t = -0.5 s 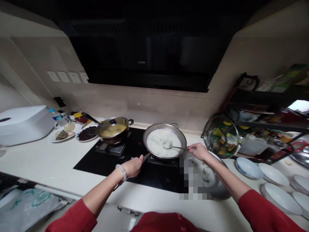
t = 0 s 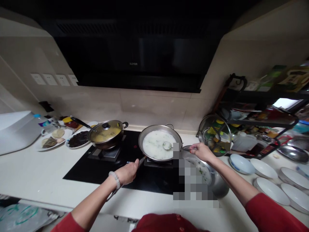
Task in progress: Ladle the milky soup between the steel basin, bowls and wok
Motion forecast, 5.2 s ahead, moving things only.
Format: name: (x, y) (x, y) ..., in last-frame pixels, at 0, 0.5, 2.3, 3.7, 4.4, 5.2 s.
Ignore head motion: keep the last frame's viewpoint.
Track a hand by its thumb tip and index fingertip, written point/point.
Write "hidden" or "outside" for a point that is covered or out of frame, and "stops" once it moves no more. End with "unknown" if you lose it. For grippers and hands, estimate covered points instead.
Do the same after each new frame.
steel ladle: (173, 147) (200, 150) (171, 149) (217, 168) (173, 150) (193, 150)
right hand: (191, 151)/(189, 151) (222, 159)/(219, 158) (184, 151)/(182, 151) (235, 184)/(232, 180) (185, 154)/(181, 152) (213, 157)/(210, 158)

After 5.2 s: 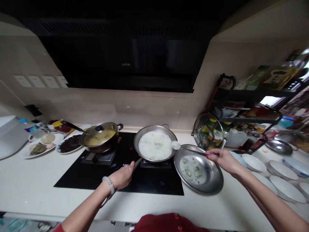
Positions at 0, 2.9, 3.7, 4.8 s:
steel ladle: (188, 149) (201, 173) (175, 148) hidden
right hand: (207, 155)/(205, 155) (218, 189)/(218, 189) (189, 154)/(186, 152) unknown

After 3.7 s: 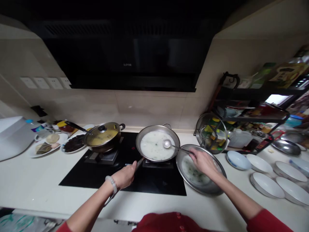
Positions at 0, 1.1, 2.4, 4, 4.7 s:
steel ladle: (177, 148) hidden (193, 151) hidden (213, 168)

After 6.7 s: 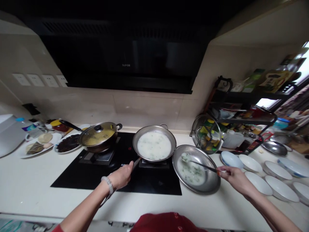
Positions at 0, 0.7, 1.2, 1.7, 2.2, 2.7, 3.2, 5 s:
steel ladle: (199, 164) (204, 156) (170, 149) (168, 150) (188, 152) (209, 178) (209, 159) (170, 150)
right hand: (218, 171)/(215, 172) (222, 171)/(220, 167) (180, 153)/(177, 152) (183, 153)/(182, 154) (207, 158)/(205, 158) (227, 186)/(223, 185) (225, 170)/(223, 169) (184, 152)/(183, 153)

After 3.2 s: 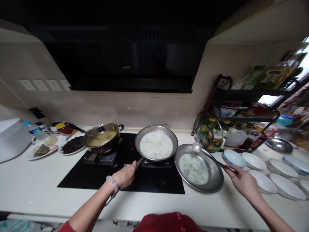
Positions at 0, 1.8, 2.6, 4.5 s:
steel ladle: (211, 157) (172, 149) (209, 163) (172, 150)
right hand: (227, 168)/(225, 167) (185, 151)/(184, 152) (226, 173)/(224, 171) (187, 153)/(186, 155)

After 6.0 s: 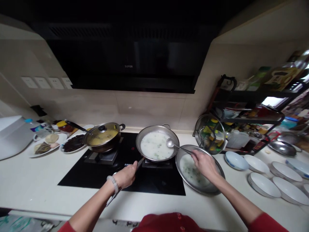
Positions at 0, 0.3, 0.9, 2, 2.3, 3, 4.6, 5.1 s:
steel ladle: (180, 148) (171, 150) (179, 150) (201, 151) (177, 148) (170, 150) (202, 160) (162, 133)
left hand: (133, 176)/(138, 163) (134, 176)/(139, 163) (134, 176)/(138, 163) (133, 176)/(138, 163) (134, 176)/(138, 162) (134, 175)/(138, 162) (191, 180)/(191, 177) (159, 146)/(164, 151)
right hand: (194, 155)/(191, 153) (184, 154)/(181, 153) (193, 153)/(193, 156) (217, 165)/(214, 162) (188, 155)/(186, 153) (184, 152)/(183, 154) (209, 181)/(211, 177) unknown

